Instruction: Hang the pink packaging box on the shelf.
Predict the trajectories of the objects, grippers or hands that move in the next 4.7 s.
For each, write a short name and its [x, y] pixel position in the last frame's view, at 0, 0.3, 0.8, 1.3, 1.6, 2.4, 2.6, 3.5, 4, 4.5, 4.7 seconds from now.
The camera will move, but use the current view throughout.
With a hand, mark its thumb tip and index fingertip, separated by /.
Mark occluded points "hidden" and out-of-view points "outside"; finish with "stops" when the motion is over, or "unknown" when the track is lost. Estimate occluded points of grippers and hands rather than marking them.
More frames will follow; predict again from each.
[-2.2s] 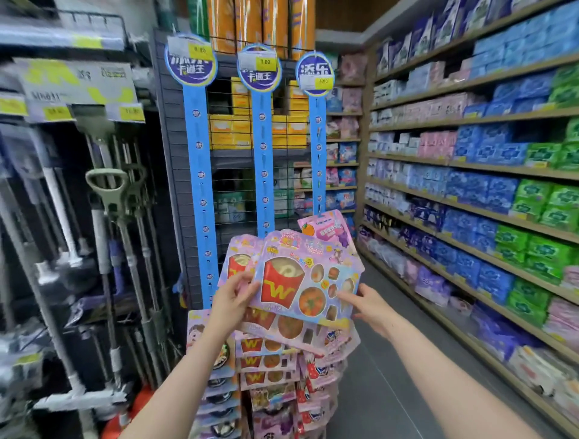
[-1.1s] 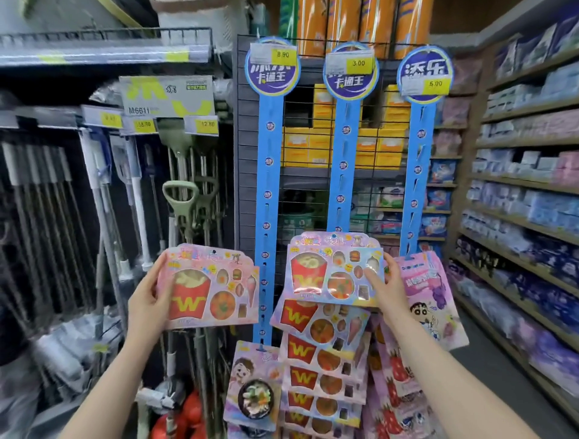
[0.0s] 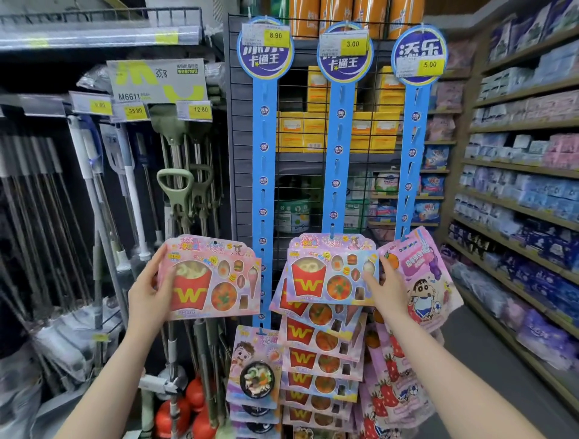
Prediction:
blue and pink fries candy box: [331, 272] [333, 273] [330, 288] stops
pink fries candy box: [211, 279] [241, 252] [343, 228] [338, 232] [336, 234] [341, 232] [339, 223] [340, 225] [340, 237] stops
left hand: [175, 266]/[169, 242] [205, 237]/[198, 213] [299, 218]/[295, 205] [293, 230]/[295, 221] [289, 234]/[290, 222] [311, 199]/[312, 184] [316, 193]/[318, 183] [314, 197]/[312, 186] [317, 208]/[315, 198] [286, 252]/[286, 235] [265, 307]/[268, 292]
right hand: [366, 265]/[380, 254] [365, 261]/[379, 250] [382, 227]/[397, 203] [374, 223]/[386, 201] [373, 224]/[384, 201] [379, 223]/[391, 201] [378, 213]/[389, 192] [377, 210]/[386, 191] [377, 224]/[385, 203] [376, 252]/[374, 236] [354, 307]/[347, 299]

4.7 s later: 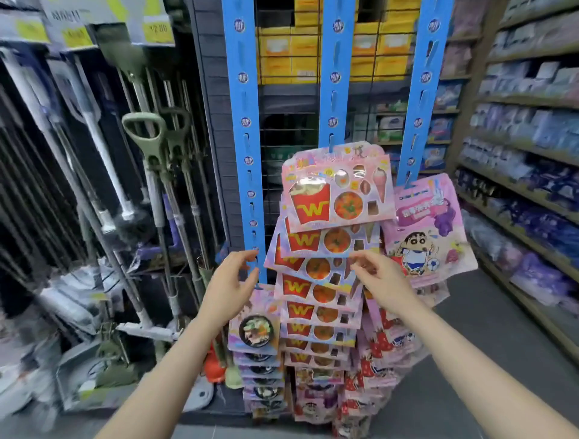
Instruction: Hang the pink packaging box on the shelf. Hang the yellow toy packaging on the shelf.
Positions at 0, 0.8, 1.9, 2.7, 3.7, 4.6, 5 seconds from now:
yellow paw-plate toy pack: hidden outside outside outside [203, 339] [195, 291] [178, 294]
pink noodle-bowl toy pack: hidden outside outside outside [113, 322] [140, 297] [140, 300]
left hand: [255, 268]/[257, 251] [216, 410]/[222, 405] outside outside [170, 346]/[160, 301] [180, 328]/[175, 287] [178, 330]/[173, 289]
right hand: [352, 264]/[344, 256] outside outside outside [255, 354]/[274, 335] [251, 319]/[266, 304] [250, 318]/[275, 297]

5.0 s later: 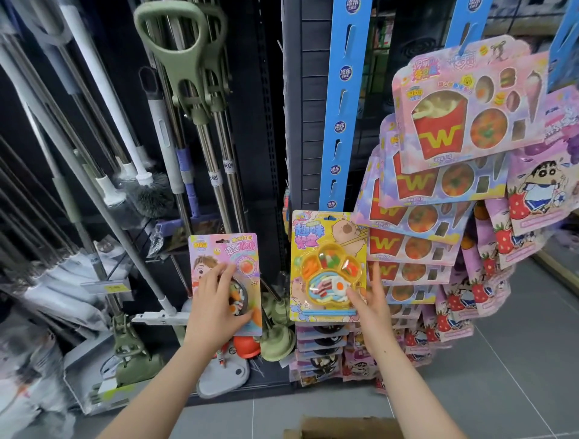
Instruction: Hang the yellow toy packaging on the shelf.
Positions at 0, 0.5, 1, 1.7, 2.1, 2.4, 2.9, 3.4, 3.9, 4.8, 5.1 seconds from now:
yellow paw-plate toy pack: [328, 267] [331, 273] [328, 297] stops
pink noodle-bowl toy pack: [226, 284] [229, 283] [239, 283] [338, 258] [330, 233] [336, 239] [329, 231] [326, 238] [329, 240] [323, 233] [323, 233]
left hand: [251, 313]/[234, 264] [255, 311]/[238, 262] [265, 314]/[250, 264] [282, 254]/[267, 218] [297, 223]/[299, 188] [306, 228]/[304, 194] [299, 225]/[301, 187] [300, 241]/[299, 205] [306, 269]/[306, 252] [301, 278]/[291, 274] [282, 312]/[279, 305]
right hand: [345, 286]/[368, 258] [352, 288]/[361, 267] [358, 298]/[369, 272] [366, 238]/[361, 233] [361, 212]/[362, 188] [365, 217]/[360, 196] [361, 214]/[357, 192] [355, 235]/[355, 209] [355, 262]/[368, 249] [365, 271]/[370, 262] [391, 315]/[387, 308]

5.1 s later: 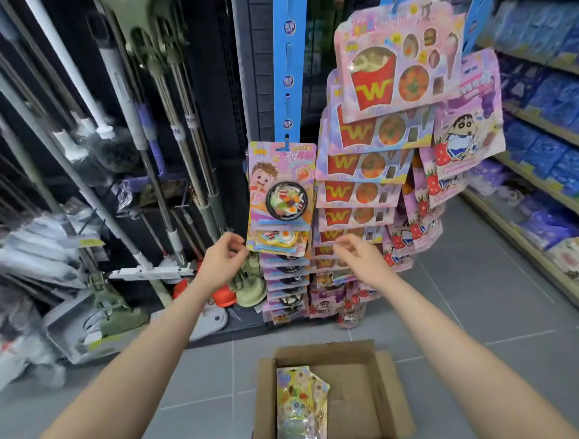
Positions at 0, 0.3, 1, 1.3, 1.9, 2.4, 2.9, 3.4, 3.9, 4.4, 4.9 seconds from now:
yellow paw-plate toy pack: [295, 398] [295, 398] [297, 397] [296, 403] [345, 396] [345, 394] [349, 380] [351, 324] [327, 246] [279, 154] [272, 156]
yellow paw-plate toy pack: hidden hidden hidden hidden [302, 409] [299, 419] [301, 395] [281, 359] [217, 281] [166, 203] [183, 195]
left hand: [246, 250]/[244, 244] [265, 327]/[267, 319] [278, 417]/[267, 407] [275, 421]/[266, 409] [303, 405]/[293, 394] [310, 413]/[282, 392] [304, 387]/[293, 380] [288, 345]/[259, 319] [230, 272]/[175, 231] [155, 183]/[101, 123] [174, 175]/[130, 119]
right hand: [333, 244]/[332, 241] [342, 312]/[343, 313] [305, 393]/[310, 389] [300, 400]/[307, 399] [349, 393]/[352, 386] [352, 392]/[354, 386] [357, 378]/[358, 369] [361, 318]/[359, 301] [344, 233]/[347, 199] [307, 148]/[319, 121] [300, 152]/[301, 133]

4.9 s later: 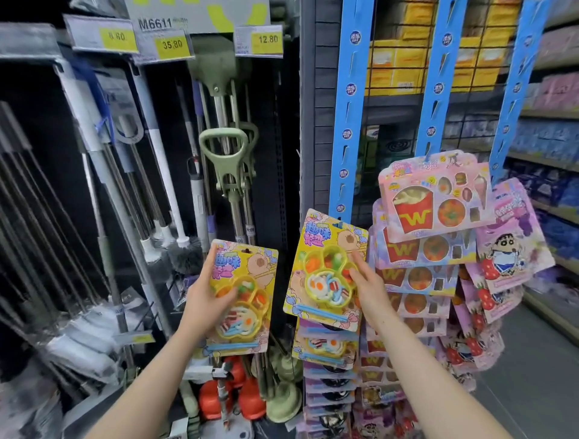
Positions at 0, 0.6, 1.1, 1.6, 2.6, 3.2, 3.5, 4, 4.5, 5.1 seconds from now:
yellow paw-plate toy pack: [327, 270] [335, 274] [336, 301] stops
yellow paw-plate toy pack: [240, 298] [237, 307] [299, 264] [346, 232] [335, 242] stops
left hand: [242, 286]/[216, 241] [238, 299]/[213, 251] [303, 250]/[267, 198] [339, 230]/[311, 191] [298, 262]/[288, 238] [311, 405]/[311, 394] outside outside outside outside
right hand: [352, 267]/[351, 248] [352, 286]/[356, 262] [367, 274]/[373, 250] [370, 242]/[383, 210] [390, 263]/[393, 239] [408, 395]/[401, 390] outside outside outside outside

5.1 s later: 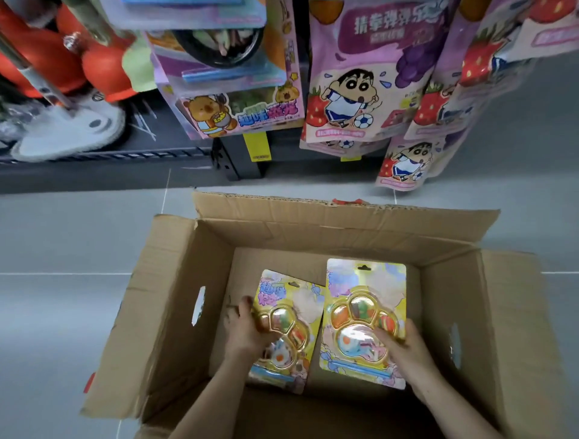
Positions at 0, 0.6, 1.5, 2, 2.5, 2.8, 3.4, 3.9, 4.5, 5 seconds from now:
yellow paw-plate toy pack: [364, 322] [390, 323] hidden hidden hidden hidden hidden hidden hidden hidden
yellow paw-plate toy pack: [282, 331] [255, 319] hidden hidden hidden hidden hidden hidden hidden hidden
left hand: [281, 333]/[252, 298] [258, 332]/[225, 304] unknown
right hand: [372, 326]/[378, 319] [406, 325]/[415, 310] unknown

